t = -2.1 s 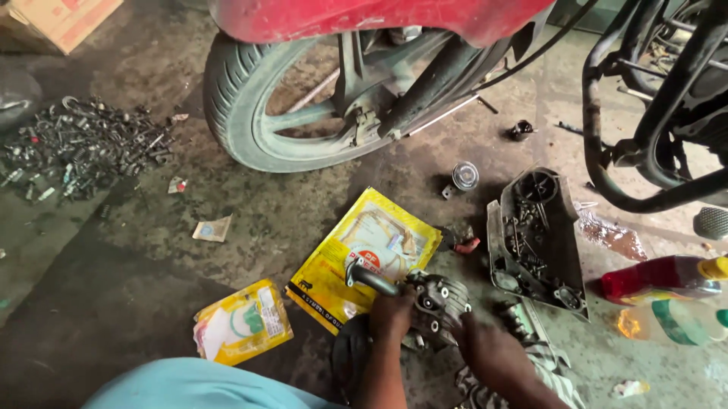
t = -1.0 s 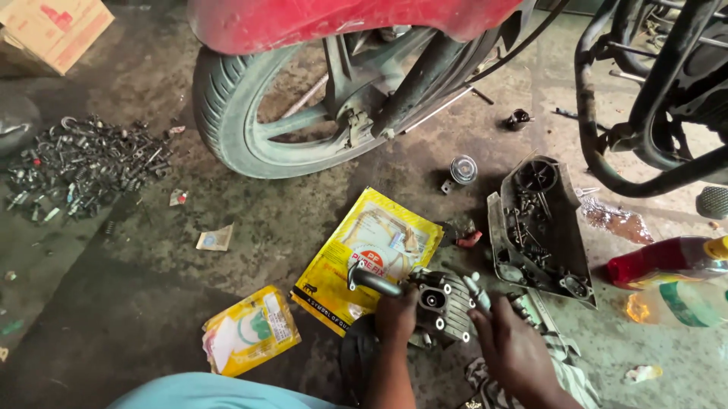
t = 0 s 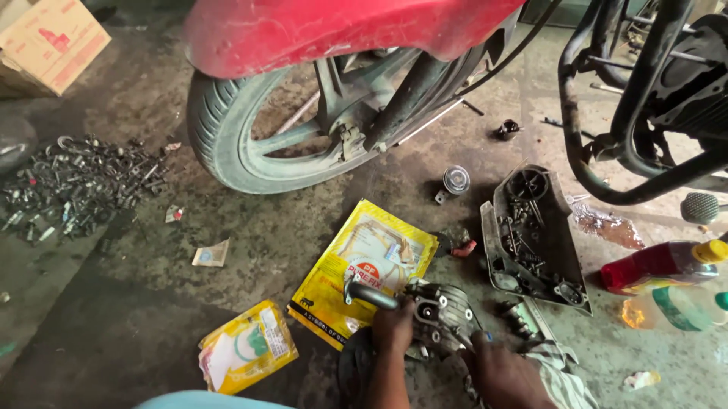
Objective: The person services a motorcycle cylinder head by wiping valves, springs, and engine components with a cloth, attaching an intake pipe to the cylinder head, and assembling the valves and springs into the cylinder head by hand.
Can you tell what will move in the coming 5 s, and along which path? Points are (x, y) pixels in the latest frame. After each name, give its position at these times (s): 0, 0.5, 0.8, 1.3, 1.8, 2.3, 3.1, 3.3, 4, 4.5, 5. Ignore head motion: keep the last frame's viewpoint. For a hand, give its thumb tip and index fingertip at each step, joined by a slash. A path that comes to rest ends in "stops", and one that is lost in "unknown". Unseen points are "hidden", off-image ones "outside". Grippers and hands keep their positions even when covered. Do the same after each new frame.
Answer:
cylinder head with intake pipe: (437, 317) (436, 317) (435, 314) (434, 317) (470, 282) (506, 282) (375, 224) (380, 216) (414, 240) (412, 242) (421, 245)
T-handle socket wrench: (464, 340) (456, 328) (451, 328) (455, 324) (535, 263) (561, 244) (526, 233) (573, 252) (495, 280) (495, 274) (463, 279)
left hand: (412, 301)/(405, 308) (412, 299)/(406, 308) (410, 298)/(405, 308) (410, 297)/(403, 308) (453, 246)/(425, 273) (484, 262)/(415, 219) (314, 231)/(336, 207) (317, 209)/(326, 212) (382, 216)/(368, 244) (379, 219)/(364, 246) (391, 220)/(368, 246)
right hand: (463, 354)/(475, 338) (455, 332)/(465, 327) (453, 332)/(467, 325) (457, 333)/(470, 326) (520, 279)/(508, 279) (547, 297)/(534, 266) (532, 261)/(519, 280) (569, 284)/(533, 284) (494, 306)/(483, 290) (480, 306)/(479, 305) (468, 310)/(466, 308)

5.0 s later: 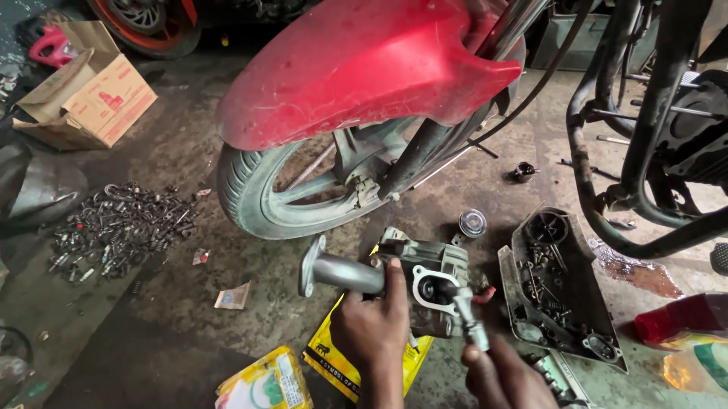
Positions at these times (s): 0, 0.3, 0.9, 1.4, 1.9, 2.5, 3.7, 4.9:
cylinder head with intake pipe: (425, 286) (424, 286) (433, 287) (445, 294) (471, 298) (444, 299) (385, 299) (377, 321)
T-handle socket wrench: (470, 319) (475, 314) (520, 324) (563, 334) (530, 330) (604, 335) outside outside
striped cloth: hidden hidden hidden hidden hidden hidden outside (470, 340)
left hand: (396, 263)/(376, 286) (394, 262)/(373, 286) (400, 262)/(383, 284) (411, 265)/(399, 288) (435, 269)/(427, 285) (401, 278)/(402, 296) (403, 300)/(383, 280) (476, 328)/(461, 315)
right hand: (475, 350)/(475, 348) (484, 350)/(477, 347) (483, 348)/(474, 342) (541, 358)/(548, 320) (570, 353)/(582, 350) (546, 323)/(569, 315) (524, 408)/(528, 394) (538, 292)/(534, 299)

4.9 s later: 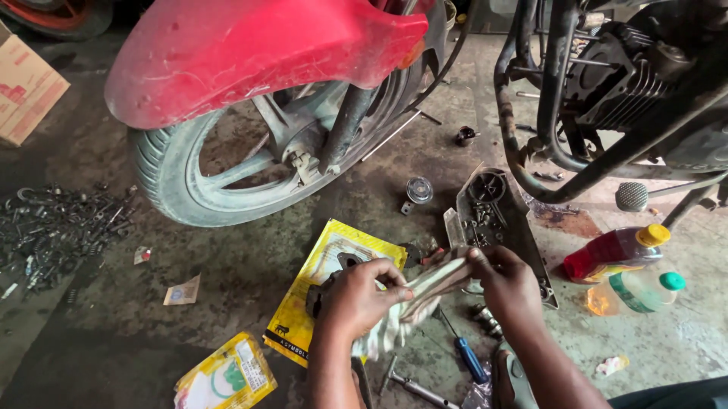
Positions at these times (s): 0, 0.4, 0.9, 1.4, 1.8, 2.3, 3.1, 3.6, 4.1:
striped cloth: (409, 307) (480, 296) (440, 281) (422, 292) (427, 294) (427, 272) (360, 260) (356, 290) (375, 293)
left hand: (413, 295)/(400, 284) (417, 277)/(414, 261) (398, 259)/(395, 254) (410, 274)/(426, 265) (431, 284)/(434, 278) (428, 266)/(431, 256) (363, 245)/(365, 236) (346, 272)/(358, 249) (346, 267)/(344, 246)
right hand: (472, 253)/(471, 261) (507, 240)/(466, 239) (477, 244)/(465, 246) (452, 256)/(448, 258) (470, 269)/(471, 265) (487, 251)/(490, 257) (365, 244)/(362, 227) (389, 255)/(380, 248) (369, 249)/(374, 246)

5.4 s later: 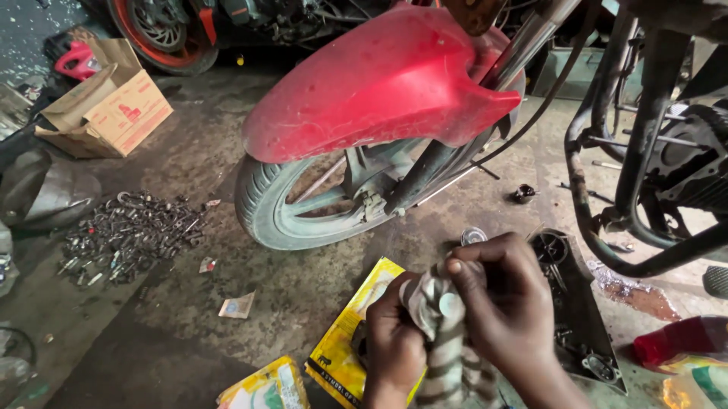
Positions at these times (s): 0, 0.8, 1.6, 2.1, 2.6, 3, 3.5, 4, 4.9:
striped cloth: (446, 339) (429, 330) (432, 334) (413, 318) (439, 339) (400, 302) (429, 330) (421, 321) (406, 321)
engine valve: (450, 304) hidden (495, 285) (478, 307) (471, 285) (486, 272) (438, 272) (439, 260) hidden
left hand: (433, 304)/(437, 294) (417, 307)/(426, 302) (417, 307)/(438, 304) (393, 301)/(404, 279) (426, 319)/(436, 307) (405, 294)/(407, 282) (439, 292)/(442, 285) (370, 301)/(398, 283) (391, 284)/(416, 289)
right hand: (450, 272)/(455, 262) (438, 314)/(428, 282) (508, 297)/(499, 275) (515, 307)/(493, 285) (494, 284)/(480, 265) (496, 262)/(481, 246) (447, 281)/(438, 253) (440, 279)/(439, 284) (434, 295)/(438, 282)

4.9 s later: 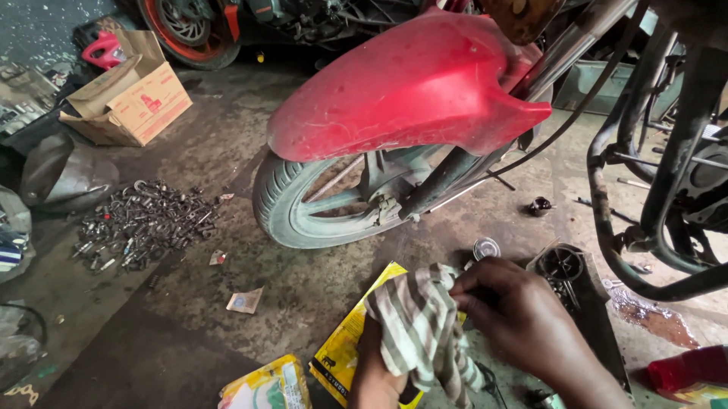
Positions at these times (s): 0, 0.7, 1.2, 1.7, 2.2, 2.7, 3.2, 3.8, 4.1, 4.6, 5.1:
striped cloth: (421, 324) (492, 354) (469, 392) stops
engine valve: hidden (482, 271) (450, 289) (418, 307) (410, 309) (396, 323) (395, 328) (451, 307) (451, 310) (513, 353) (487, 319)
left hand: (408, 285)/(433, 291) (472, 287)/(488, 297) (426, 242)/(425, 228) (413, 256)/(371, 227) (399, 259)/(361, 232) (390, 262)/(358, 238) (392, 264)/(362, 240) (414, 307)/(427, 278) (431, 333)/(435, 281) (456, 333)/(464, 291) (435, 315)/(430, 280)
right hand: (452, 299)/(457, 286) (511, 282)/(501, 267) (473, 303)/(465, 285) (444, 326)/(440, 313) (436, 334)/(427, 320) (418, 352)/(417, 339) (423, 343)/(429, 356) (489, 329)/(468, 303) (494, 330)/(481, 295) (478, 360)/(463, 317) (460, 318)/(464, 292)

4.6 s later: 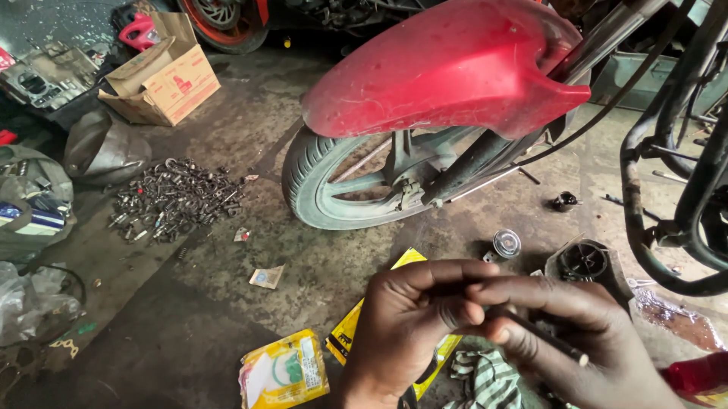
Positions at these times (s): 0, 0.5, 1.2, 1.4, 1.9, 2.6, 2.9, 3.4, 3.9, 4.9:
engine valve: (535, 332) (509, 299) (459, 254) (464, 269) (440, 322) (425, 314) (429, 346) (519, 279) (589, 297) (500, 293)
left hand: (479, 308)/(488, 270) (459, 290)/(454, 259) (444, 272)/(436, 243) (452, 277)/(439, 247) (383, 249)/(384, 231) (404, 251)/(380, 228) (406, 250)/(381, 227) (486, 300)/(495, 267) (529, 324)/(523, 290) (427, 263)/(451, 256)
right hand: (498, 339)/(485, 297) (481, 298)/(486, 274) (541, 285)/(536, 281) (507, 285)/(488, 249) (478, 334)/(474, 319) (454, 329)/(444, 313) (466, 357)/(444, 351) (562, 270)/(554, 252) (520, 280)/(490, 232) (547, 311)/(536, 282)

